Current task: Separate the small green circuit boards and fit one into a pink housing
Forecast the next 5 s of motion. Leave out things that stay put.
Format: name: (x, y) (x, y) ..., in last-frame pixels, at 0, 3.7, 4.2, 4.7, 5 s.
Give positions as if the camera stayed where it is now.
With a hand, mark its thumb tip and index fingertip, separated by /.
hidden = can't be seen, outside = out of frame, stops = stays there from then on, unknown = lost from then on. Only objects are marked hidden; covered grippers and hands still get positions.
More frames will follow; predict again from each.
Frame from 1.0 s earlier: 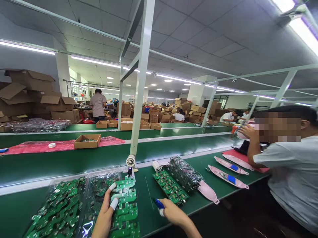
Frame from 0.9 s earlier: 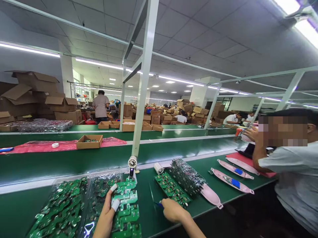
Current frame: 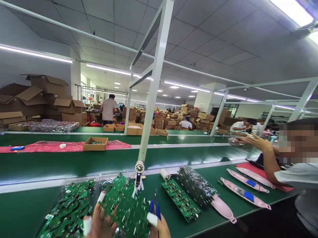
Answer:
blue-handled cutting pliers: (155, 209) (131, 216) (132, 212) stops
green circuit board panel: (127, 206) hidden hidden (110, 209) (110, 209)
right hand: (147, 212)/(145, 206) (131, 220)/(126, 213) (131, 214)/(128, 209) (132, 210)/(131, 206) (132, 212)/(130, 207)

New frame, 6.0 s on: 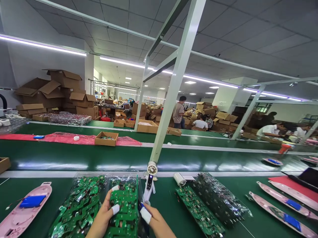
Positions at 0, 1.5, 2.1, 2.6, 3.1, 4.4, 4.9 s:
blue-handled cutting pliers: (142, 210) (139, 215) (138, 216) (137, 215) (137, 221) hidden hidden
green circuit board panel: (124, 210) (119, 207) (119, 207) (120, 201) (118, 201) stops
left hand: (120, 203)/(115, 186) (114, 195)/(113, 187) (115, 195)/(113, 188) (118, 189)/(115, 185) (116, 186)/(111, 183) (114, 186)/(109, 182) (113, 186)/(109, 183)
right hand: (142, 211)/(138, 206) (139, 220)/(135, 212) (140, 217)/(135, 212) (138, 203)/(130, 209) (138, 227)/(132, 222) unknown

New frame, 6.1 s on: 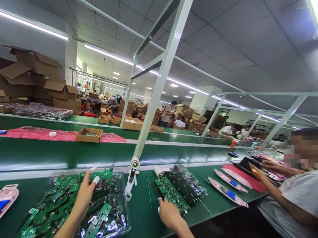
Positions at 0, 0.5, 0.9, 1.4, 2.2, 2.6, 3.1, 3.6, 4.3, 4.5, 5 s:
blue-handled cutting pliers: (137, 206) (150, 201) stops
small green circuit board: (102, 177) (105, 190) hidden hidden hidden hidden hidden hidden hidden hidden hidden
small green circuit board: hidden hidden hidden (78, 224) (63, 197) hidden hidden hidden hidden hidden hidden
small green circuit board: hidden hidden hidden (85, 212) (88, 186) hidden hidden hidden hidden hidden hidden
small green circuit board: hidden hidden hidden hidden hidden hidden (97, 192) (83, 199) (61, 197) (63, 196) (58, 189)
small green circuit board: hidden hidden hidden hidden hidden hidden (104, 185) (91, 191) (71, 187) (72, 186) (76, 179)
left hand: (98, 178)/(96, 169) (97, 198)/(99, 187) (56, 201)/(53, 194) (73, 215)/outside (50, 201)/(47, 207) (88, 200)/(93, 196) (91, 187)/(90, 191) (79, 194)/(76, 202) (52, 195)/(58, 196) (49, 199)/(56, 198) (41, 195)/(51, 190)
right hand: (162, 209)/(158, 202) (119, 198)/(117, 195) (104, 202)/(108, 210) (90, 207)/(91, 216) (86, 181)/(91, 190) (113, 177)/(110, 179) (108, 190)/(108, 188) (93, 188)/(96, 196) (75, 184)/(77, 194) (77, 186)/(80, 196) (85, 169)/(87, 178)

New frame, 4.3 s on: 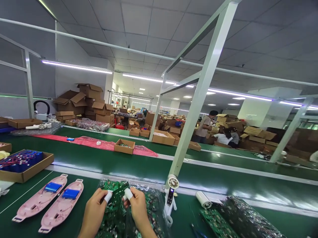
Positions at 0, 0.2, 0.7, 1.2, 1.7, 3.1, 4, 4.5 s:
small green circuit board: (116, 197) (117, 196) (110, 190) hidden hidden hidden hidden hidden
small green circuit board: hidden hidden hidden hidden hidden (143, 186) (146, 188) (147, 214)
left hand: (111, 193)/(113, 196) (109, 195)/(112, 197) (100, 191)/(104, 189) (134, 212)/(141, 213) (132, 209)/(139, 202) (143, 184)/(142, 186) (139, 184)/(138, 183) (144, 206)/(137, 210)
right hand: (125, 189)/(126, 198) (127, 191)/(128, 201) (129, 177)/(130, 185) (160, 197)/(155, 194) (161, 196)/(155, 189) (152, 199)/(147, 185) (157, 202)/(158, 204) (155, 206)/(157, 218)

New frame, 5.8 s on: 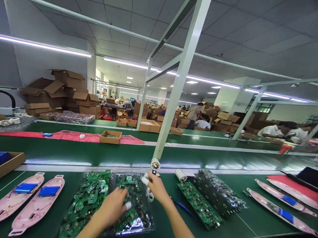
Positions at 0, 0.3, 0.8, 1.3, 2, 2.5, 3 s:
small green circuit board: hidden hidden hidden (131, 212) (132, 204) (131, 201) (133, 207)
left hand: (123, 200)/(128, 196) (116, 224)/(127, 213) (130, 219)/(141, 221) (127, 203)/(122, 210) (132, 198)/(128, 208) (129, 194)/(126, 204) (129, 194)/(128, 210)
right hand: (144, 181)/(147, 182) (145, 192)/(150, 198) (140, 206)/(140, 215) (135, 207)/(134, 215) (136, 201)/(139, 212) (138, 197)/(139, 206) (139, 200)/(141, 207)

